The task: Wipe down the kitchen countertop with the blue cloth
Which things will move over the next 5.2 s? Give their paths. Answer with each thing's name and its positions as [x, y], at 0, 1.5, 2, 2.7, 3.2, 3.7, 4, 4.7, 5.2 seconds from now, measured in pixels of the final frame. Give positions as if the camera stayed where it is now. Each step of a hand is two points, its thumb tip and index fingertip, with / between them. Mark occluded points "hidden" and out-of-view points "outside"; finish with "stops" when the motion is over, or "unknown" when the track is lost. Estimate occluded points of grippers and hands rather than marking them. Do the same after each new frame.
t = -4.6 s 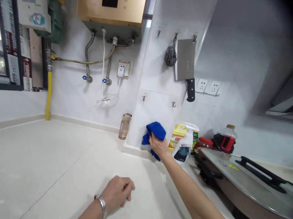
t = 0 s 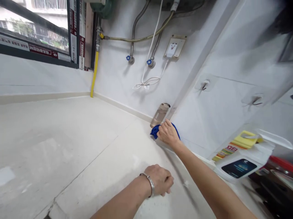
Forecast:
blue cloth: [163, 130] outside [195, 208] [163, 200] outside outside outside [116, 146] [133, 158]
right hand: [158, 131]/[160, 131] outside [209, 187]/[196, 168] [178, 198]/[176, 195] [194, 181]/[194, 180] outside/[153, 191] [104, 211]/[108, 178] [116, 140]/[121, 133] [132, 152]/[138, 143]

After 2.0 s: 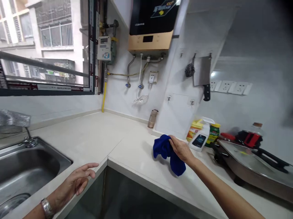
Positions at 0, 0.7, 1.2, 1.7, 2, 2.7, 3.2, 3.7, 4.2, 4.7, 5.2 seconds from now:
blue cloth: [168, 152] [156, 156] [166, 164] [151, 168] [130, 162] [129, 138] [139, 143] [152, 168] [161, 165] [137, 154] [138, 148]
left hand: [94, 171]/[98, 166] [96, 175]/[100, 175] [96, 177]/[99, 177] [99, 180]/[102, 181] [99, 181]/[103, 181] [103, 178]/[102, 187] [102, 176]/[103, 181] [109, 178]/[109, 183] [169, 171]/[164, 162] [127, 155]/[131, 149] [144, 149]/[136, 141]
right hand: [170, 141]/[167, 137] [161, 150]/[162, 152] [168, 143]/[169, 144] [149, 166]/[152, 156] [129, 161]/[128, 150] [127, 136]/[130, 132] [138, 141]/[141, 136] [151, 161]/[151, 154] [169, 159]/[168, 162] [178, 160]/[173, 159] [177, 162]/[173, 161]

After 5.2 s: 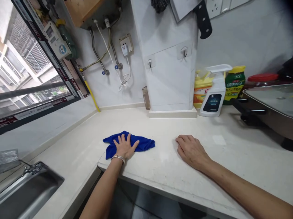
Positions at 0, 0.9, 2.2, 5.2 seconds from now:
blue cloth: [128, 144] [112, 153] [117, 131] [67, 203]
left hand: [137, 141]/[129, 134] [112, 155]/[115, 145] [121, 128]/[119, 126] [76, 215]/[76, 187]

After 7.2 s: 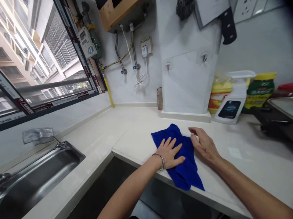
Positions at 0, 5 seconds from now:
left hand: [188, 161]/[183, 146] outside
right hand: [192, 136]/[188, 130] [175, 171]/[167, 154]

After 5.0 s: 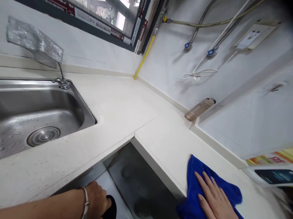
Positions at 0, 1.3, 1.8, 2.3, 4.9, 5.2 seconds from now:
blue cloth: [210, 190] [137, 116] [123, 127] [142, 127] [179, 134] [173, 139]
right hand: [200, 200]/[198, 176] [128, 110]/[134, 108] [113, 121]/[120, 113] [135, 121]/[140, 116] [172, 125]/[176, 123] [166, 132]/[168, 125]

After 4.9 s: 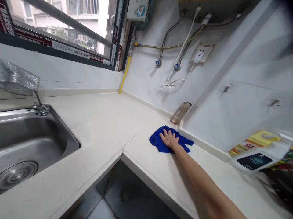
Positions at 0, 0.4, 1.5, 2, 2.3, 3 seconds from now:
blue cloth: [168, 140] [163, 147] [181, 183] [152, 164] [134, 148] [29, 214]
right hand: [160, 133]/[164, 130] [155, 141]/[156, 134] [163, 179]/[162, 161] [137, 160]/[137, 145] [120, 147]/[121, 135] outside

